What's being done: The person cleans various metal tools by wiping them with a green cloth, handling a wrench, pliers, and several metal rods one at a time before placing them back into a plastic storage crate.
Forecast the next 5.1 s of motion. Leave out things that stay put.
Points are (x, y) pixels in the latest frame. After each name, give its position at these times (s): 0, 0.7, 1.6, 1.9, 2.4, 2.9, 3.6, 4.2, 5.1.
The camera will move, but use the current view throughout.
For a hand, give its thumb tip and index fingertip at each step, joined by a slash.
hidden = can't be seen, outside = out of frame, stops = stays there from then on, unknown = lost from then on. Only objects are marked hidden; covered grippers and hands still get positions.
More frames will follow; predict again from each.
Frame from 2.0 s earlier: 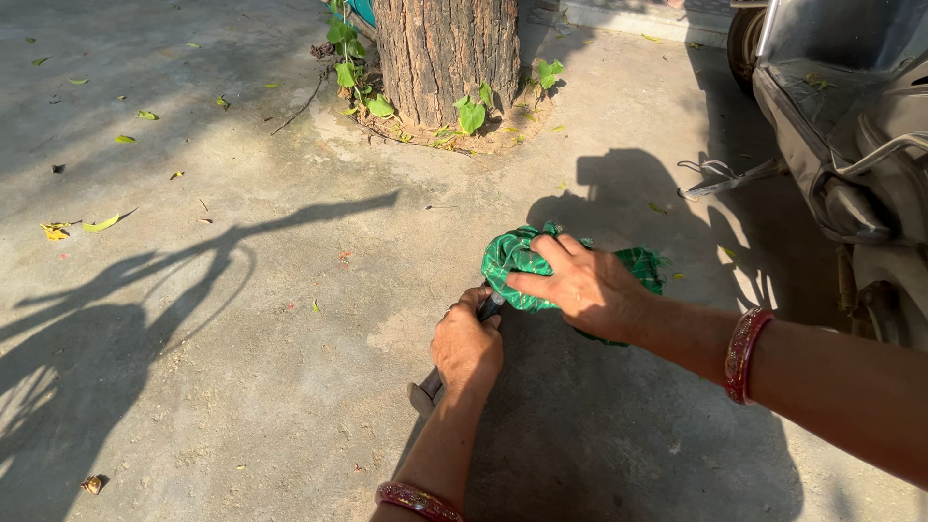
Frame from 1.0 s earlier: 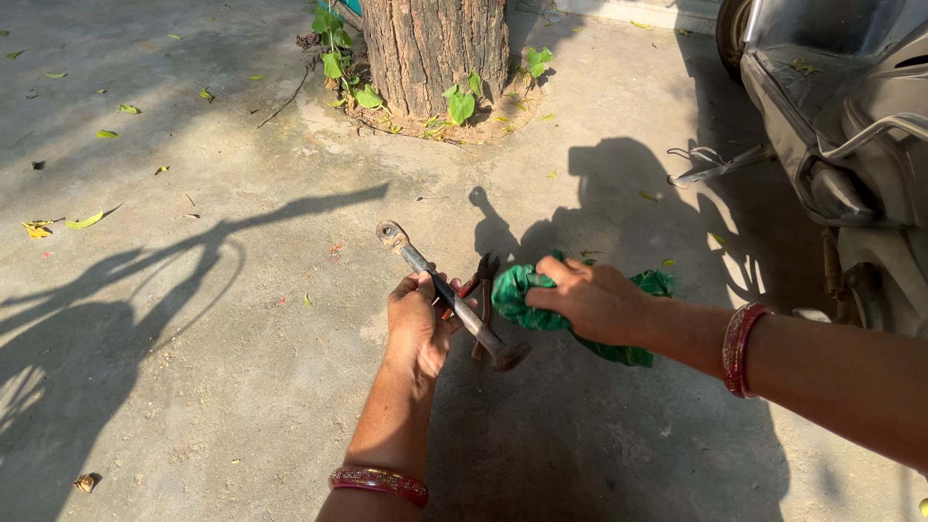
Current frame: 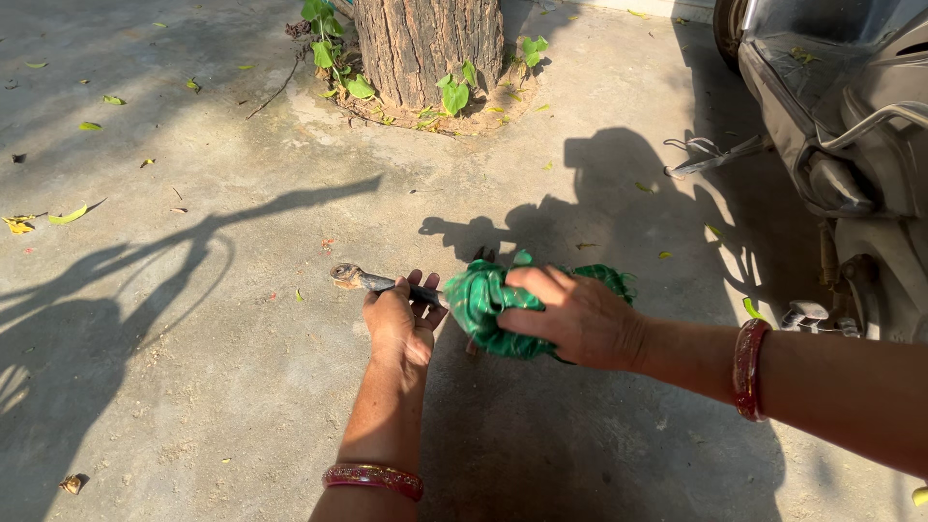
green checked cloth: (519, 307) (597, 302) (601, 352) (601, 352) (601, 352) (601, 352) (601, 352) hidden hidden
dark metal rod with eyelet and flat foot: (418, 293) (452, 306) (443, 271) (442, 222) (451, 135) outside hidden hidden hidden
left hand: (400, 282)/(398, 279) (431, 292)/(438, 284) (438, 269)/(415, 269) (449, 226)/(418, 212) (470, 163)/(438, 137) outside/(784, 252) unknown
right hand: (547, 314)/(510, 316) (590, 334)/(544, 330) (451, 279)/(452, 257) (458, 249)/(460, 217) (488, 189)/(501, 120) unknown

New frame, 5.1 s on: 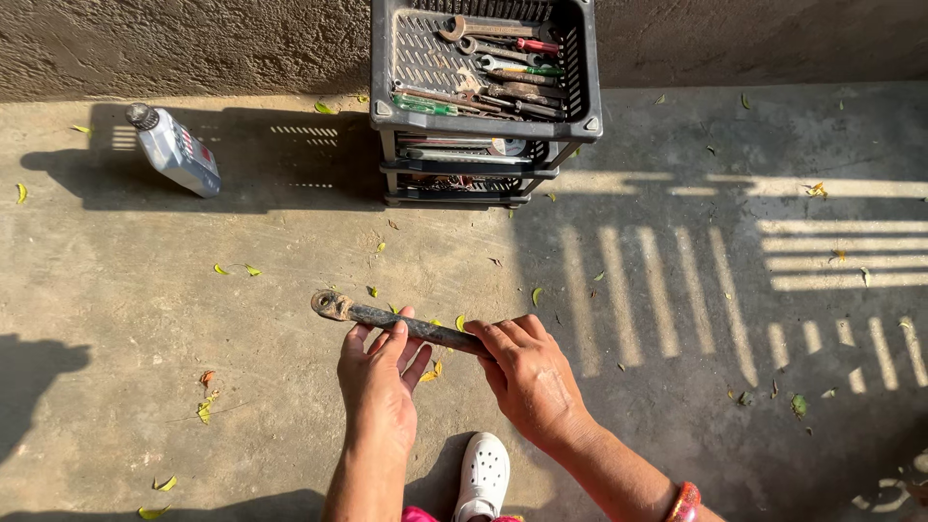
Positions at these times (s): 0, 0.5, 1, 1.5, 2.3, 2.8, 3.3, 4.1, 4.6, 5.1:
dark metal rod with eyelet and flat foot: (420, 329) (421, 236) (449, 214) (478, 212) (454, 167) (468, 168) (469, 169) (467, 168) (457, 171) (457, 175)
left hand: (402, 327)/(382, 313) (388, 229)/(388, 234) (432, 219)/(415, 221) (472, 216)/(446, 218) (438, 196)/(429, 170) (436, 176)/(442, 161) (438, 178)/(439, 163) (463, 177)/(441, 185) (454, 184)/(432, 151) (459, 190)/(440, 155)
right hand: (481, 358)/(470, 324) (485, 249)/(486, 233) (500, 227)/(495, 215) (521, 223)/(515, 216) (493, 180)/(488, 172) (497, 176)/(493, 169) (502, 176)/(498, 164) (473, 144)/(475, 138) (477, 174)/(479, 161) (475, 174)/(469, 159)

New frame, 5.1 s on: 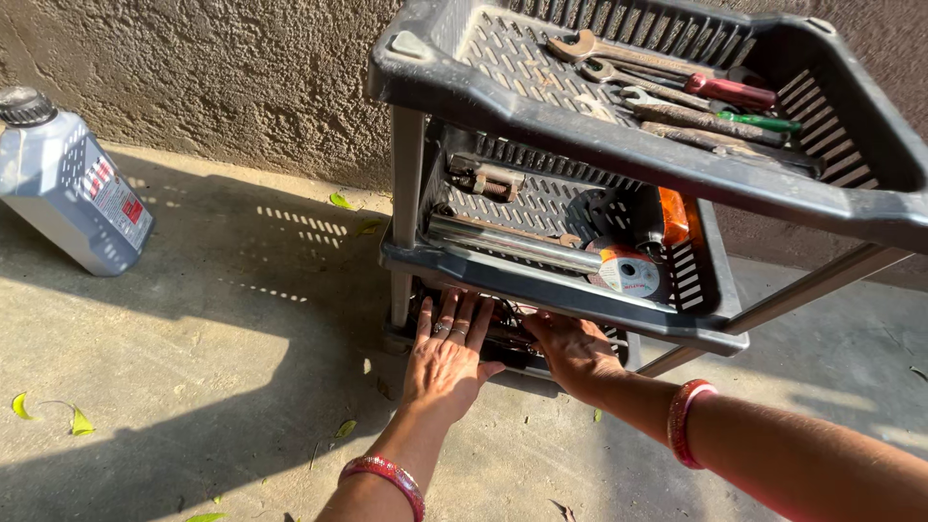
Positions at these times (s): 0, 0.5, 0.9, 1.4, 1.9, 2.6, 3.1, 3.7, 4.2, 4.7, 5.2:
left hand: (509, 363)/(487, 298) (512, 367)/(509, 315) (430, 354)/(434, 341) (227, 329)/(218, 306) (94, 383)/(52, 347) unknown
right hand: (537, 343)/(531, 317) (537, 375)/(520, 338) (496, 384)/(474, 355) (260, 341)/(231, 301) (148, 364)/(101, 316) unknown

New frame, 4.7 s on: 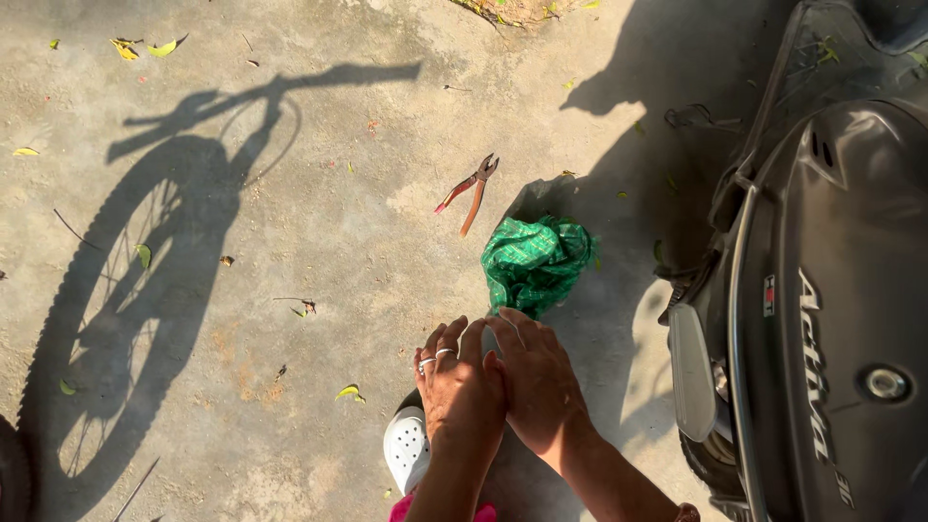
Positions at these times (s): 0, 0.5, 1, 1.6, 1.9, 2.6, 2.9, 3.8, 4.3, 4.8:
pliers with red and orange handles: (473, 187) (473, 187) (473, 187) (476, 190) (472, 186) (503, 109) (577, 150) outside outside outside
left hand: (491, 362)/(476, 324) (469, 231)/(460, 204) (455, 206)/(446, 197) (463, 222)/(449, 194) (468, 204)/(451, 203) (524, 119)/(494, 148) (576, 134)/(547, 173) outside outside outside
right hand: (496, 362)/(493, 319) (484, 230)/(485, 192) (479, 211)/(482, 188) (461, 230)/(484, 214) (462, 214)/(461, 217) (490, 170)/(496, 162) (538, 204)/(540, 202) outside outside outside

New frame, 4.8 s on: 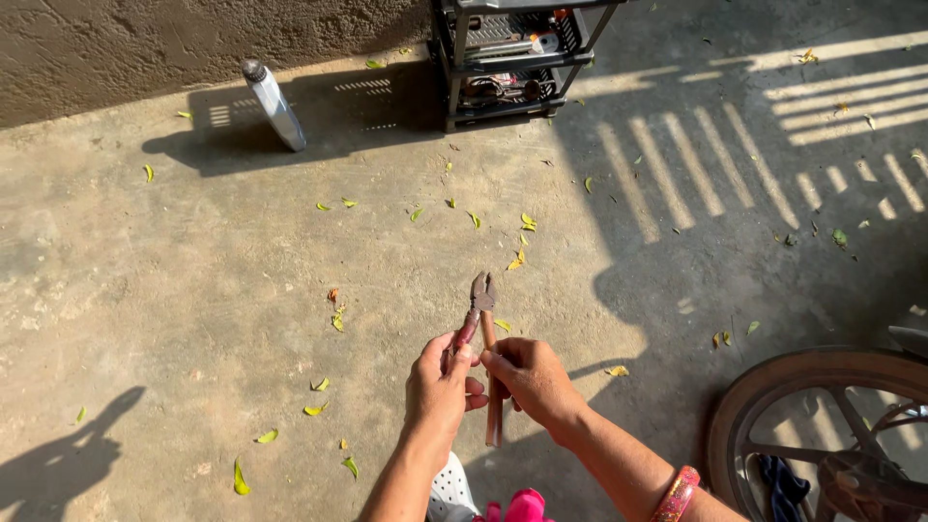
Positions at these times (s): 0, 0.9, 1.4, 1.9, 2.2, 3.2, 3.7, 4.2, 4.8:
pliers with red and orange handles: (478, 326) (550, 3) outside outside outside outside outside outside outside
left hand: (463, 346)/(467, 334) (525, 28)/(508, 29) (500, 6)/outside outside outside outside outside outside outside
right hand: (485, 351)/(482, 362) (553, 33)/(552, 53) outside/(524, 11) outside outside outside outside stops

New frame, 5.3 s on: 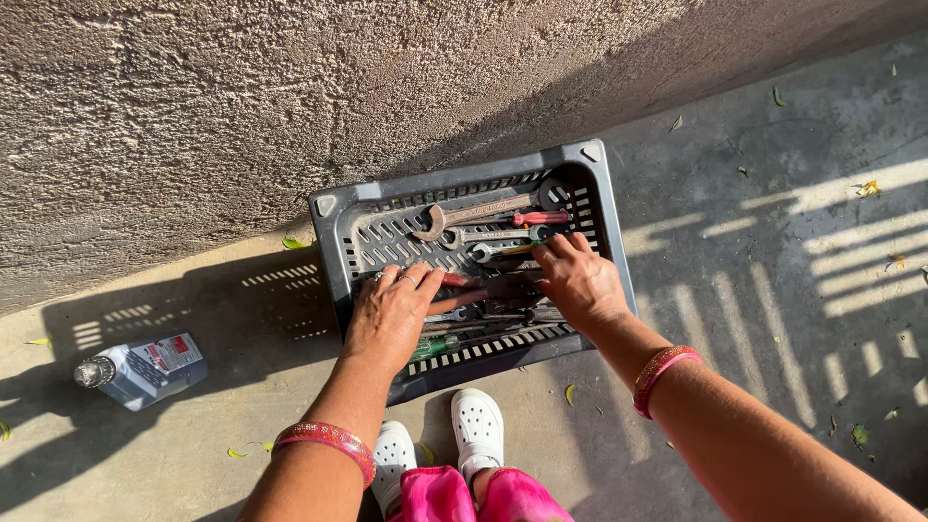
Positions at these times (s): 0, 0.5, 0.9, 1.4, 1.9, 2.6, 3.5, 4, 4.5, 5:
pliers with red and orange handles: (471, 290) (449, 290) (449, 290) (449, 290) (449, 290) hidden hidden hidden hidden hidden
left hand: (417, 300)/(436, 269) (452, 353)/(421, 287) (409, 376)/(380, 322) outside outside outside outside outside outside outside
right hand: (541, 284)/(539, 254) (490, 335)/(487, 286) (435, 391)/(410, 347) outside outside outside outside outside outside outside

